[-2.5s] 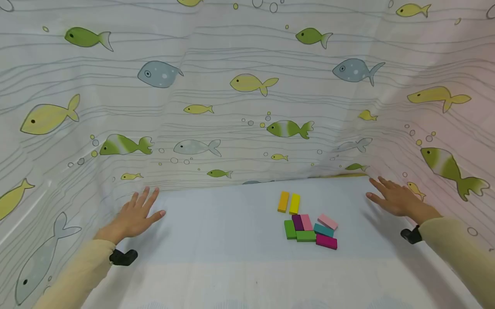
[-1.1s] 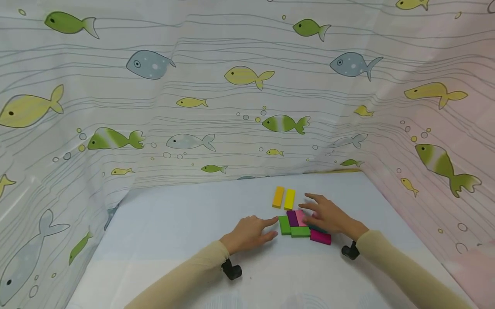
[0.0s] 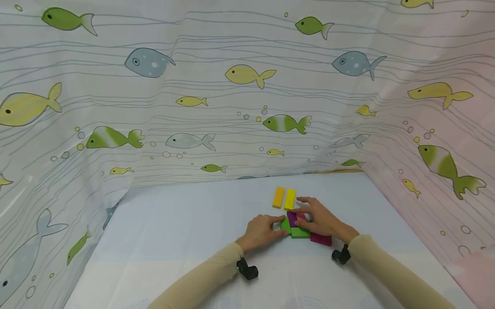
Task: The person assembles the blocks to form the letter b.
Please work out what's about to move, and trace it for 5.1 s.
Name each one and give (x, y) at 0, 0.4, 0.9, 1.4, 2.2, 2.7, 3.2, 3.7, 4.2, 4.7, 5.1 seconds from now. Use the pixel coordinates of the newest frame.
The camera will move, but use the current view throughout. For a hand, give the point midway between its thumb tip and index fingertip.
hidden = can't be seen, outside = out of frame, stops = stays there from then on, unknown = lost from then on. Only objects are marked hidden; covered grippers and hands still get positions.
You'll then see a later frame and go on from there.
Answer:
green block: (285, 226) (285, 228) (278, 235) (269, 238) (249, 247) (243, 252) stops
purple block: (292, 219) (292, 220) (285, 220) (275, 220) (250, 224) (240, 231) stops
left hand: (282, 226) (282, 229) (275, 236) (265, 239) (245, 249) (239, 254) (238, 255) (235, 252) (234, 251) (235, 252) (237, 247)
right hand: (290, 219) (288, 219) (282, 219) (271, 219) (246, 224) (235, 233) stops

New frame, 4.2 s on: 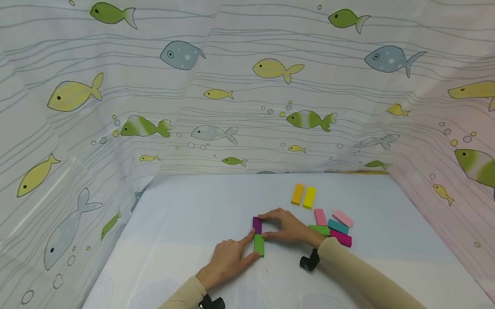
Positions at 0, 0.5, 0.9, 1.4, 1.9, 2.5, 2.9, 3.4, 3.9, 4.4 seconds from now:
right hand: (256, 229) (255, 229) (256, 229) (256, 228) (255, 228) (257, 229) (258, 228) (282, 187) (298, 192) (293, 193)

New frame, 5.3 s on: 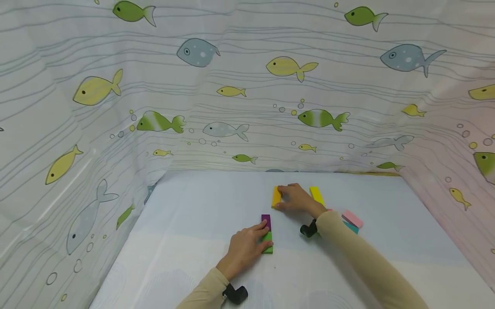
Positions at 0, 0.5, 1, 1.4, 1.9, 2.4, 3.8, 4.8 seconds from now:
orange block: (276, 197) (268, 203) (266, 203) (266, 202) (266, 203) (265, 204) (266, 203) hidden
right hand: (272, 198) (264, 204) stops

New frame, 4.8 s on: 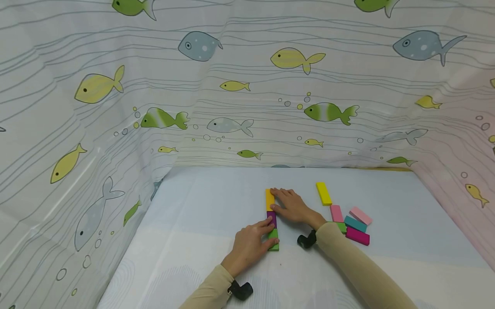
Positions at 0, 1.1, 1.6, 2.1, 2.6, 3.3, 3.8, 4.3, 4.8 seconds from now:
yellow block: (324, 193) (324, 193) (324, 193) (323, 195) (320, 191) (302, 184) (292, 183) (284, 181) (277, 180)

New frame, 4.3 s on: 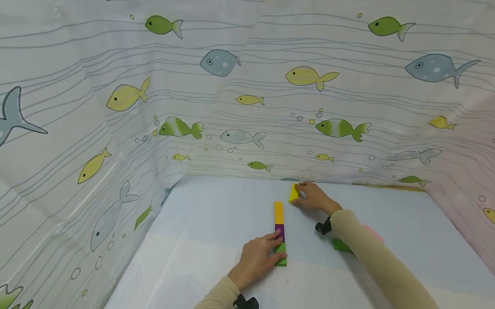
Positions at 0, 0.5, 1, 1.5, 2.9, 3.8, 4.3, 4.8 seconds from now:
yellow block: (294, 193) (287, 192) (281, 191) stops
right hand: (289, 195) (282, 194) (277, 191) (275, 191) (273, 193) (273, 193) (292, 194) (326, 213)

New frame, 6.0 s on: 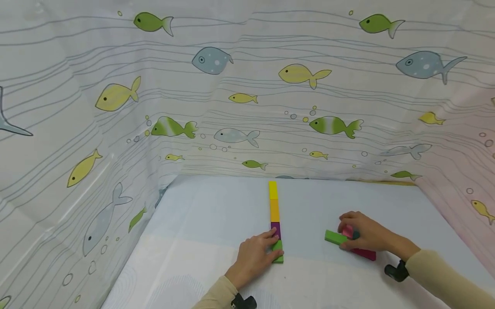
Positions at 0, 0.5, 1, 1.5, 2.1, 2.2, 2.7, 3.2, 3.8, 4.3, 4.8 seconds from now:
green block: (336, 238) (329, 228) (321, 222) (313, 217) (303, 211) (301, 211) (295, 210) (291, 211) stops
right hand: (336, 242) (328, 234) (322, 225) (313, 218) (303, 213) (301, 212) (294, 211) (289, 212) stops

